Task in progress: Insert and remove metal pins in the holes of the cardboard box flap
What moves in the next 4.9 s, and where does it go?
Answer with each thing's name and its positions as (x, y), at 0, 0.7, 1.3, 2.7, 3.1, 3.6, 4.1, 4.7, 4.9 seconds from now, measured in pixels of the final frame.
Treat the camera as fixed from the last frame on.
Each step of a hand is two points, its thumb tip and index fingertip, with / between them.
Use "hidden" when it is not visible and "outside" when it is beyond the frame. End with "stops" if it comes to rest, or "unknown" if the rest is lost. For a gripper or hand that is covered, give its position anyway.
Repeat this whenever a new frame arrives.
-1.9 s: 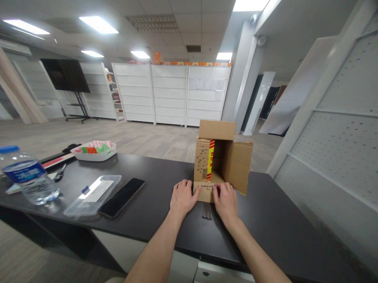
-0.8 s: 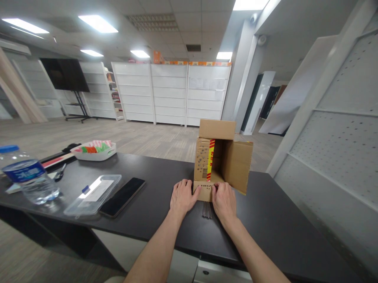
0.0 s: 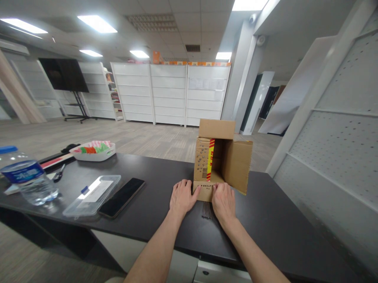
thin metal pin: hidden hidden hidden (210, 212) (210, 214) (220, 194) (219, 188) (215, 186) (215, 186)
right hand: (215, 187)/(216, 189) (215, 187)/(214, 188) (215, 190)/(215, 184) (216, 217)/(209, 214) (215, 219)/(208, 214) (219, 196)/(217, 191) (219, 189)/(217, 188) stops

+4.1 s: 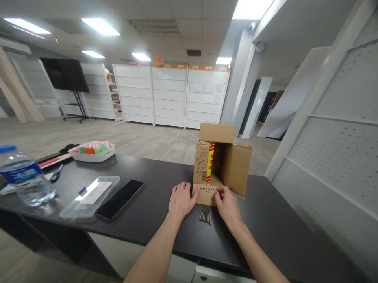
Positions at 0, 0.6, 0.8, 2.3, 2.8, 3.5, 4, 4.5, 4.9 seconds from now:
right hand: (218, 192)/(217, 192) (217, 191)/(218, 193) (217, 190)/(219, 192) (216, 216)/(214, 217) (212, 218)/(210, 221) (212, 218)/(210, 220) (209, 216)/(209, 219) (198, 221)/(195, 213) (199, 221)/(195, 213)

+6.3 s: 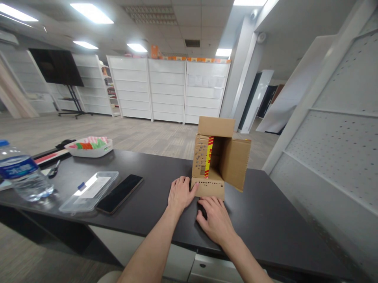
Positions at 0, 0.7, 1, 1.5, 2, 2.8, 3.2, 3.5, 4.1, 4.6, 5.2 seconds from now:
thin metal pin: hidden hidden (202, 197) (202, 184) (202, 183) (200, 183) (200, 183) (198, 183) (198, 183) hidden hidden
right hand: (201, 211)/(197, 206) (202, 207)/(198, 205) (204, 199)/(201, 201) (206, 184)/(201, 184) (206, 184)/(201, 182) (203, 184)/(201, 184) (202, 186)/(199, 186) (202, 188)/(197, 185) (202, 189)/(198, 184) (206, 201)/(203, 200) (201, 212)/(200, 202)

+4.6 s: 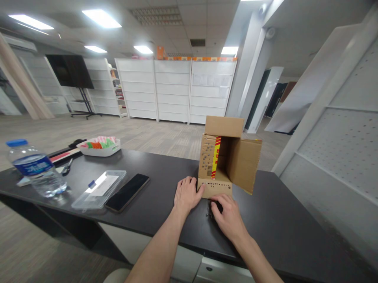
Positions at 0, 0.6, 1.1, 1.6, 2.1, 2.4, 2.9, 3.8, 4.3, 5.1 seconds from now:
thin metal pin: hidden hidden hidden (211, 196) (212, 184) (211, 183) (210, 183) hidden hidden hidden
right hand: (214, 202)/(210, 201) (208, 214)/(207, 203) (206, 211)/(206, 205) (214, 196)/(211, 202) (218, 184)/(213, 183) (216, 185)/(211, 183) (212, 186)/(209, 185) (213, 197)/(211, 197) (213, 206)/(210, 206) (208, 211)/(205, 205)

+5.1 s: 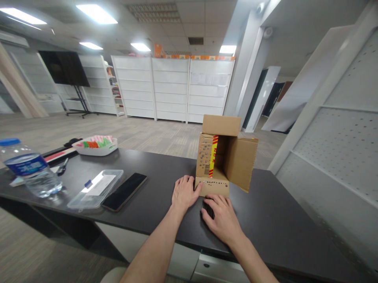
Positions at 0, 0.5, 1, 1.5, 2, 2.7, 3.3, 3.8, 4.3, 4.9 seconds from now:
right hand: (205, 210)/(203, 203) (200, 213)/(200, 205) (202, 214)/(199, 205) (202, 204)/(201, 206) (213, 188)/(207, 187) (215, 183)/(210, 179) (210, 184)/(207, 183) (209, 185)/(207, 185) (209, 185)/(207, 186) (211, 186)/(209, 187)

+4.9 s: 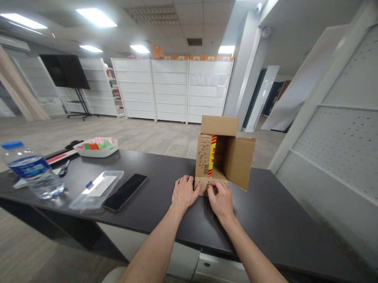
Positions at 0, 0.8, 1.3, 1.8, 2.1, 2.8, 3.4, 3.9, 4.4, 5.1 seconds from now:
thin metal pin: hidden hidden hidden hidden hidden (208, 206) (205, 197) (207, 180) (207, 180) (210, 180)
left hand: (200, 183)/(194, 184) (200, 184)/(196, 178) (205, 213)/(210, 207) (206, 215)/(212, 206) (207, 215)/(211, 206) (206, 213)/(211, 205) (203, 198)/(206, 197) (203, 178)/(205, 177) (204, 180)/(206, 178) (209, 183)/(210, 181)
right hand: (211, 186)/(208, 187) (228, 190)/(229, 192) (226, 192)/(225, 193) stops

